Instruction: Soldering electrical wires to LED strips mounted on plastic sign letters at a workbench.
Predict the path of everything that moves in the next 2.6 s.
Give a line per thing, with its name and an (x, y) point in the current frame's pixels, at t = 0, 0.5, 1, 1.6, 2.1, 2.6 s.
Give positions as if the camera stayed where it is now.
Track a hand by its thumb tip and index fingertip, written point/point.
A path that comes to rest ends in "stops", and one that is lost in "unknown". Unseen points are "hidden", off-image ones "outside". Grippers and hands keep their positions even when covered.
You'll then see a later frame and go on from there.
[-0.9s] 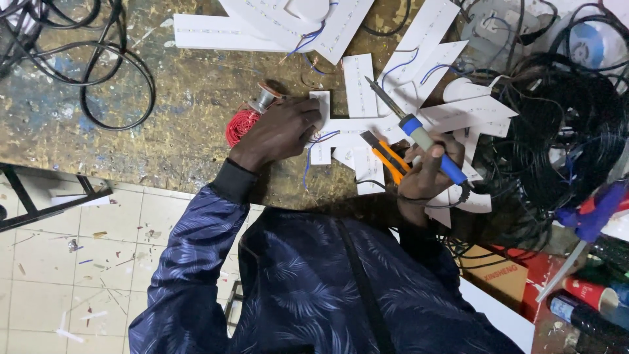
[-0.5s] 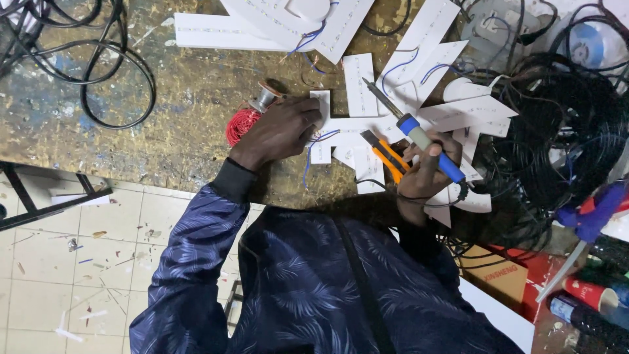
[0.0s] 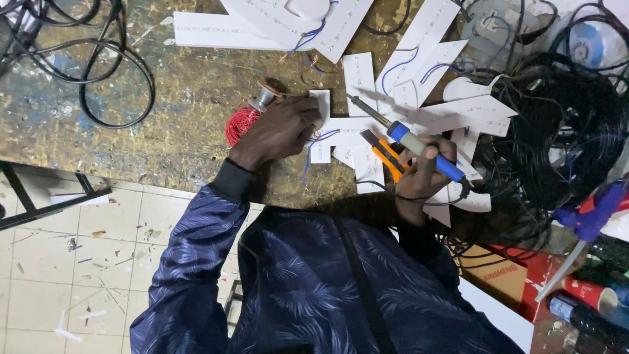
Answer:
blue and grey soldering iron: (405, 137) (399, 147) (389, 151) (391, 149) (394, 138) (408, 113)
left hand: (313, 128)/(318, 122) (312, 129)/(316, 124) (313, 130)/(314, 126) (315, 131)/(316, 125) (310, 128)/(315, 121) (305, 129)/(305, 128)
right hand: (434, 148)/(423, 142) (429, 149)/(419, 152) (411, 144)/(405, 154) (419, 142)/(410, 151) (424, 142)/(418, 141) (394, 147)/(391, 143)

